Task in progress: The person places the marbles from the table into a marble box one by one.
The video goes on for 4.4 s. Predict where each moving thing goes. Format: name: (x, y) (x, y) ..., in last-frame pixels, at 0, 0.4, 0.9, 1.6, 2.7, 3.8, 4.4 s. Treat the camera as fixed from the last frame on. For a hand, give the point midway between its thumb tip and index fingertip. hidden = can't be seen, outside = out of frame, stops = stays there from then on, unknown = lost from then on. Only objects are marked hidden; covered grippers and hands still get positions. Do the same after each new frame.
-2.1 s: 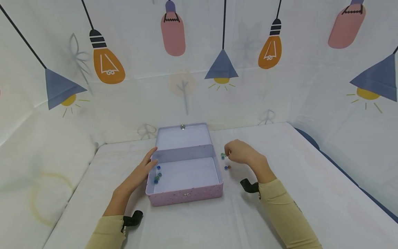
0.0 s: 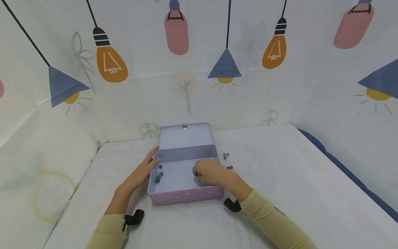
blue-green glass marble: (198, 174) (198, 177) (200, 177) (163, 182) stops
right hand: (197, 179) (198, 182) (200, 181) (196, 176) (209, 157) (230, 164) (231, 167)

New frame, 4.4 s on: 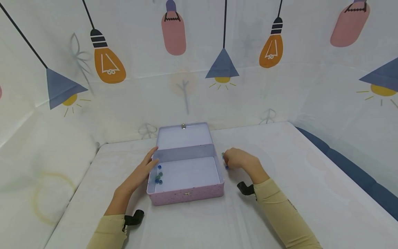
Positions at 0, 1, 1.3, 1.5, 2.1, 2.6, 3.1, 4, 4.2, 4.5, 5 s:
brown glass marble: hidden hidden hidden hidden hidden (209, 158) (199, 169) (195, 176) (196, 177) (196, 178) (159, 184)
right hand: (230, 166) (230, 165) (227, 164) (225, 162) (218, 157) (209, 162) (200, 173) (199, 182) (200, 183) (200, 183) (196, 181)

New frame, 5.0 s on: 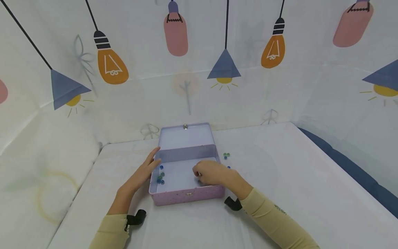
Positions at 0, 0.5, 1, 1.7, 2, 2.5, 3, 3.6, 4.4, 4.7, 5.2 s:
right hand: (198, 181) (206, 165) (211, 155) (222, 155) (225, 160) (228, 165) (230, 166) (230, 166) (227, 158) (224, 155) (217, 156)

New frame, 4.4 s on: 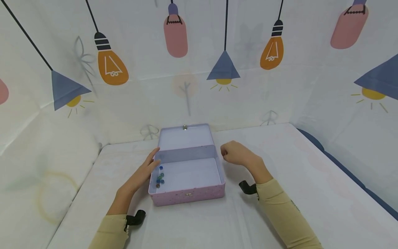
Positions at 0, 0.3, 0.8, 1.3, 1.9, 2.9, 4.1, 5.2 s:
dark blue glass marble: hidden hidden hidden (212, 156) (203, 165) (198, 174) hidden (203, 178)
right hand: (226, 159) (223, 156) (216, 157) (210, 160) (202, 170) (199, 180) (195, 175) (210, 147)

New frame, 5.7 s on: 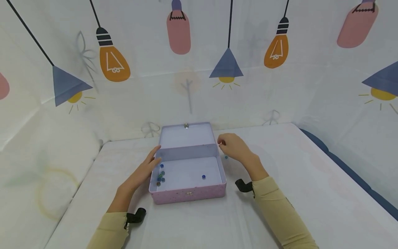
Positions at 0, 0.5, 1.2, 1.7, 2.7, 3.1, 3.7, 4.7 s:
teal blue glass marble: (226, 157) hidden hidden hidden hidden hidden (209, 153) (200, 167)
right hand: (220, 146) (224, 153) (226, 158) (227, 159) (222, 150) (219, 149) (207, 157) (200, 172)

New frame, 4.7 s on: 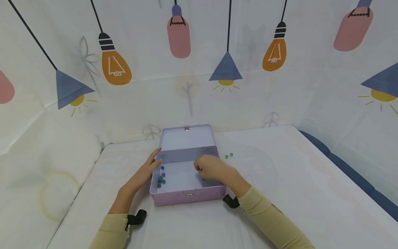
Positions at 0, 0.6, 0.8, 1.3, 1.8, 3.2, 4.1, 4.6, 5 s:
teal blue glass marble: (200, 169) (197, 174) (197, 174) (163, 176) stops
right hand: (200, 174) (200, 179) (200, 180) (196, 174) (199, 166) (222, 150) (225, 156) stops

